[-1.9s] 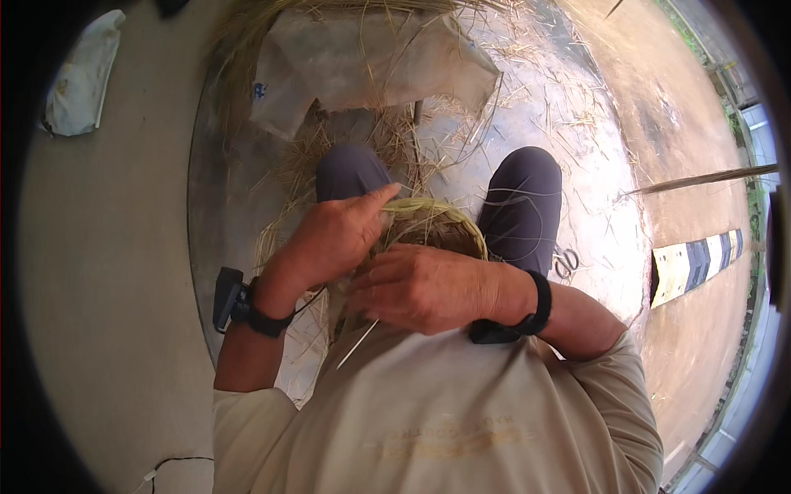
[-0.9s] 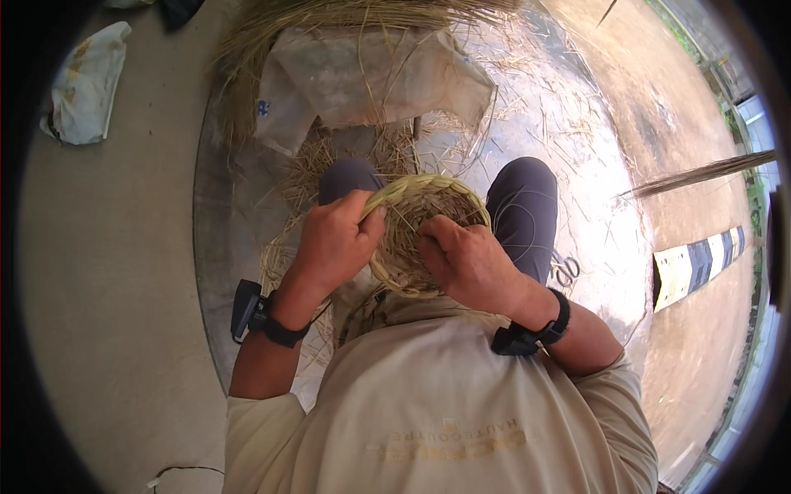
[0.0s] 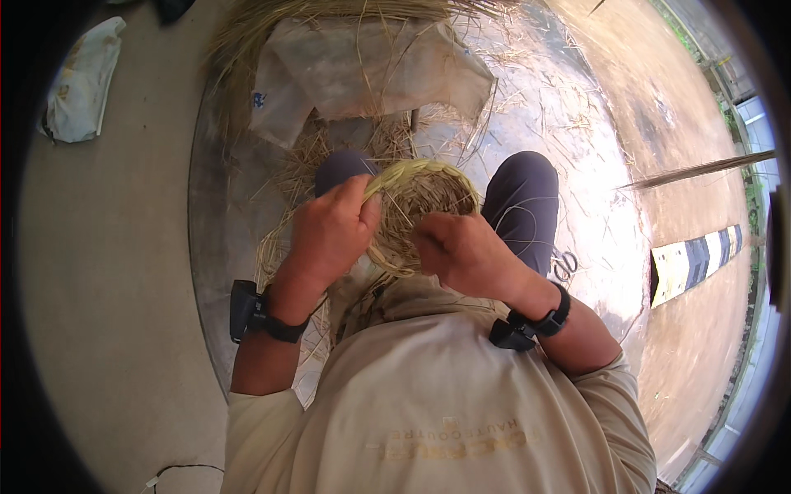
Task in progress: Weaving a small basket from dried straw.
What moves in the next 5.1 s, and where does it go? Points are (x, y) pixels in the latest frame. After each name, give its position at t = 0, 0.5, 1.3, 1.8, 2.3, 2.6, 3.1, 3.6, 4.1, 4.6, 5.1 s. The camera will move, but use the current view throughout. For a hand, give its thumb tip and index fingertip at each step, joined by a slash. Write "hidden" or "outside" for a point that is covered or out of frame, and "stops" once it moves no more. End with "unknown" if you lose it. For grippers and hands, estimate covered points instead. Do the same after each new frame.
small woven straw basket: (420, 217) (444, 250) (252, 217) (350, 247) (414, 265) (418, 268) (420, 269) (428, 249) (412, 257) (408, 223) (414, 228)
long metal needle: (373, 170) (429, 214) (710, 170) hidden hidden hidden (439, 199) (433, 249) (425, 306) (415, 220) (395, 219)
thin binding thread: (519, 207) (457, 248) (472, 175) (522, 233) hidden hidden hidden (512, 195) (499, 192) (522, 215) (509, 234)
left hand: (375, 199)/(372, 181) (410, 215)/(401, 212) (210, 205)/(205, 195) (299, 216)/(300, 195) (381, 222)/(402, 192) (390, 227)/(409, 199) (377, 233)/(380, 212) (382, 228)/(387, 205) (379, 218)/(372, 211) (360, 198)/(354, 191) (368, 203)/(364, 192)
right hand: (418, 240)/(426, 243) (413, 170)/(426, 171) (708, 197)/(704, 178) (606, 187)/(594, 161) (483, 213)/(472, 226) (473, 114)/(447, 126) (453, 235)/(461, 224) (394, 276)/(368, 268) (464, 277)/(447, 271) (452, 253)/(447, 239) (416, 247)/(421, 244)

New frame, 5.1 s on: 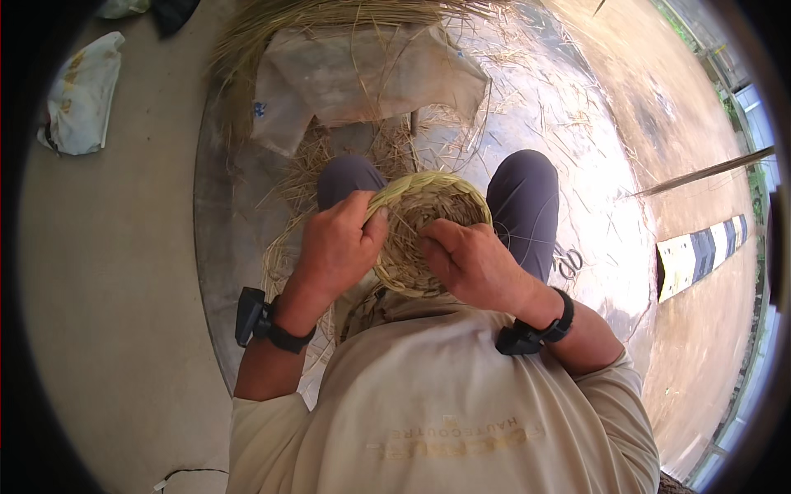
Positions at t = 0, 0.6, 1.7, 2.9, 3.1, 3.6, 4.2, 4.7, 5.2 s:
small woven straw basket: (425, 233) (432, 223) (267, 215) (420, 267) (419, 271) (424, 272) (425, 251) (403, 226) (419, 233)
long metal needle: (407, 225) (375, 172) hidden (482, 138) (467, 159) (435, 202) (372, 347) (530, 165) (400, 226)
thin binding thread: (519, 235) (525, 230) (453, 173) hidden hidden hidden (502, 205) (522, 235) (509, 224)
left hand: (379, 210)/(374, 199) (387, 212)/(380, 196) (226, 203)/(222, 193) (392, 222)/(410, 197) (388, 231)/(402, 205) (378, 235)/(381, 218) (381, 231)/(384, 206) (360, 203)/(352, 203) (370, 212)/(365, 201)
right hand: (429, 251)/(433, 249) (415, 244)/(423, 247) (629, 189)/(625, 178) (496, 143)/(477, 158) (456, 136)/(445, 158) (463, 200)/(475, 220) (382, 331)/(374, 322) (541, 208)/(527, 180) (425, 254)/(423, 244)

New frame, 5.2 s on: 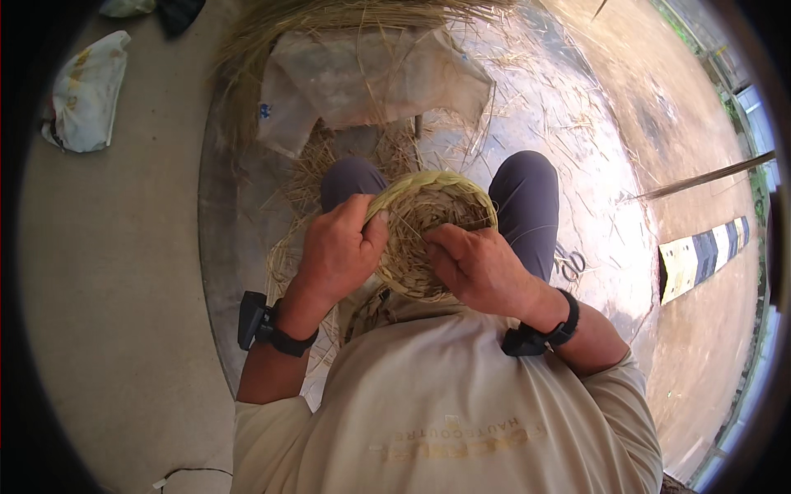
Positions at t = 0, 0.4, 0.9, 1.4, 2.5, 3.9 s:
small woven straw basket: (429, 235) (447, 240) (433, 233) (442, 255) (383, 260) (433, 265)
long metal needle: (410, 227) (395, 196) (374, 155) (419, 107) hidden hidden
thin binding thread: (519, 225) (531, 230) (482, 212) (427, 194) (494, 216) (502, 223)
left hand: (380, 213)/(375, 202) (390, 213)/(386, 201) (385, 215)/(383, 195) (402, 228)/(400, 223) (338, 225)/(336, 210) (397, 225)/(396, 214)
right hand: (435, 256)/(433, 245) (411, 220)/(411, 227) (414, 224)/(422, 223) (407, 155)/(404, 150) (558, 177)/(547, 152) (495, 130)/(487, 156)

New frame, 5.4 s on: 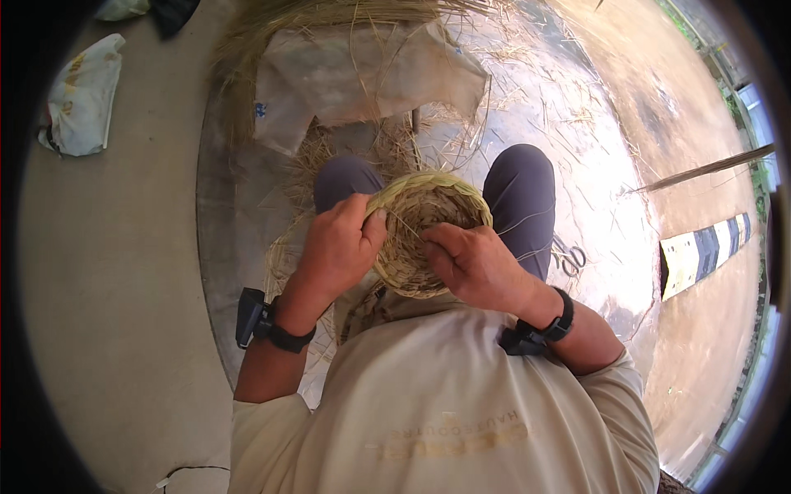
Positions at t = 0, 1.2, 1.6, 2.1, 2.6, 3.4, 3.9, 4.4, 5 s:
small woven straw basket: (426, 233) (439, 254) (440, 247) (256, 212) (221, 242) (415, 262) (424, 266) (436, 265) (424, 252)
long metal needle: (408, 227) (432, 225) (411, 149) hidden hidden hidden (426, 184) (482, 105) (420, 308)
thin binding thread: (517, 222) (464, 258) (456, 249) (458, 171) (455, 204) hidden hidden hidden (514, 194)
left hand: (379, 213)/(372, 204) (407, 224)/(404, 218) (402, 219)/(397, 216) (218, 202)/(210, 199) (197, 227)/(191, 230) (383, 223)/(397, 192) (386, 230)/(392, 203) (394, 230)/(399, 209) (391, 222)/(385, 213)
right hand: (432, 253)/(429, 243) (427, 190)/(434, 191) (431, 144)/(419, 139) (699, 194)/(700, 176) (718, 207)/(718, 196) (489, 191)/(477, 215) (439, 204)/(455, 219) (492, 114)/(466, 132) (448, 282)/(432, 273)

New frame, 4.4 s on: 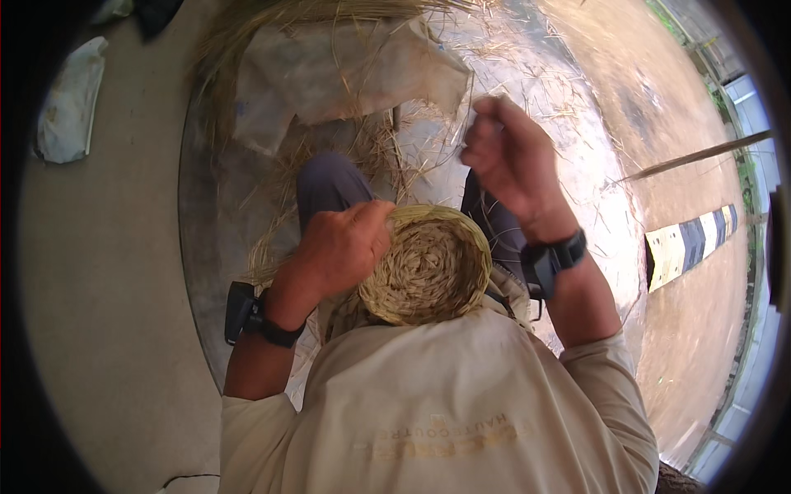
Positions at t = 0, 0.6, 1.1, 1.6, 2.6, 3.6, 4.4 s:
small woven straw basket: (424, 264) (411, 251) (375, 200) (394, 219) (418, 236) (299, 220) (334, 218)
long metal needle: (470, 99) (410, 310) (392, 262) (377, 218) (365, 175) (671, 90) (415, 244)
thin binding thread: hidden (504, 190) (497, 195) (494, 218) hidden (490, 164) (405, 230)
left hand: (379, 230)/(384, 208) (376, 221)/(369, 211) (320, 184)/(314, 179) (343, 202)/(335, 194) (382, 228)/(373, 219) (259, 216)/(254, 207) (283, 189)/(273, 183)
right hand: (480, 108)/(453, 127) (438, 282)/(420, 273) (561, 218)/(548, 198) (402, 242)/(399, 235) (404, 238)/(403, 230) (659, 132)/(645, 111) (449, 255)/(449, 254)

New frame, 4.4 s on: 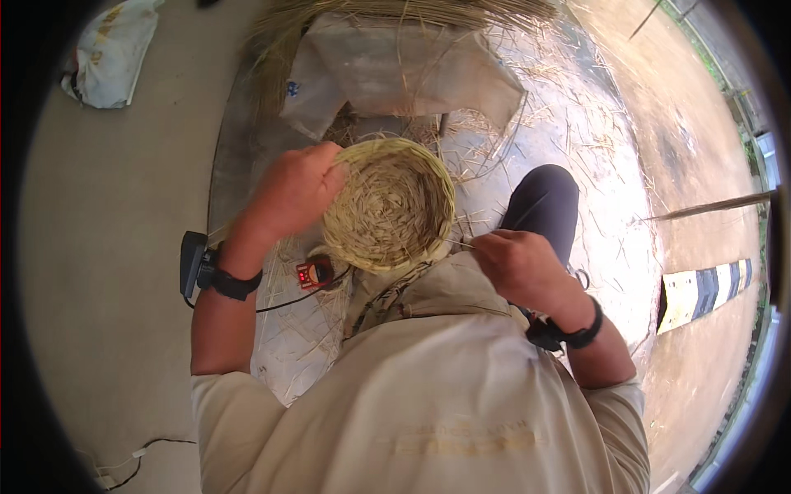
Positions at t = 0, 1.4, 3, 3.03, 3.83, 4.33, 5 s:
small woven straw basket: (387, 205) (275, 208) (443, 266) (443, 266) (447, 248) (421, 216) (453, 219)
long metal needle: (460, 243) hidden (534, 149) (534, 153) (384, 332) (410, 275) (438, 212)
thin binding thread: (452, 228) (464, 180) (523, 234) (522, 237) (457, 226) (528, 207) (529, 211)
left hand: (342, 169)/(331, 161) (241, 189)/(237, 188) (421, 224)/(421, 207) (419, 224)/(419, 206) (415, 218)/(413, 204) (383, 189)/(373, 187) (406, 190)/(401, 178)
right hand: (490, 259)/(491, 258) (666, 229)/(664, 226) (520, 166)/(508, 189) (517, 181)/(507, 205) (391, 326)/(382, 318) (652, 207)/(646, 192) (455, 240)/(458, 233)

